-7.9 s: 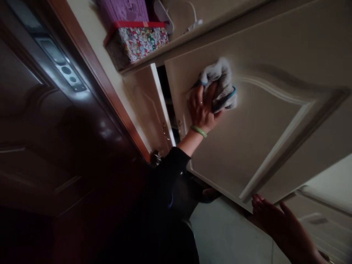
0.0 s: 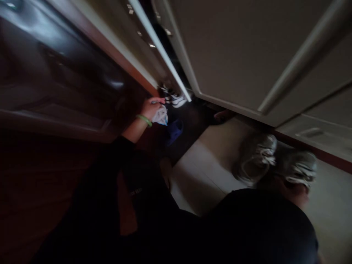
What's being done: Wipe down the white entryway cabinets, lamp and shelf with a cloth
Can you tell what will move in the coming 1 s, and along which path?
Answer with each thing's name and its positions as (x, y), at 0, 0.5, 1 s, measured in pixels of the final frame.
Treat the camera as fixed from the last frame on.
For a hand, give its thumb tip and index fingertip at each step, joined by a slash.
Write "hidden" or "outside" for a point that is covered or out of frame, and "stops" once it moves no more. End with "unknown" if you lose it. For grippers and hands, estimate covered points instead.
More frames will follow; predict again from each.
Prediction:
white-grey cloth with blue trim: (160, 115) (148, 109) (132, 81)
white cabinet door with brass handle: (146, 40) (146, 40) (136, 1)
pair of beige lace-up sneakers: (258, 170) (255, 162) (255, 162)
left hand: (160, 104)/(163, 102) (145, 98)/(147, 98) (129, 69)/(131, 67)

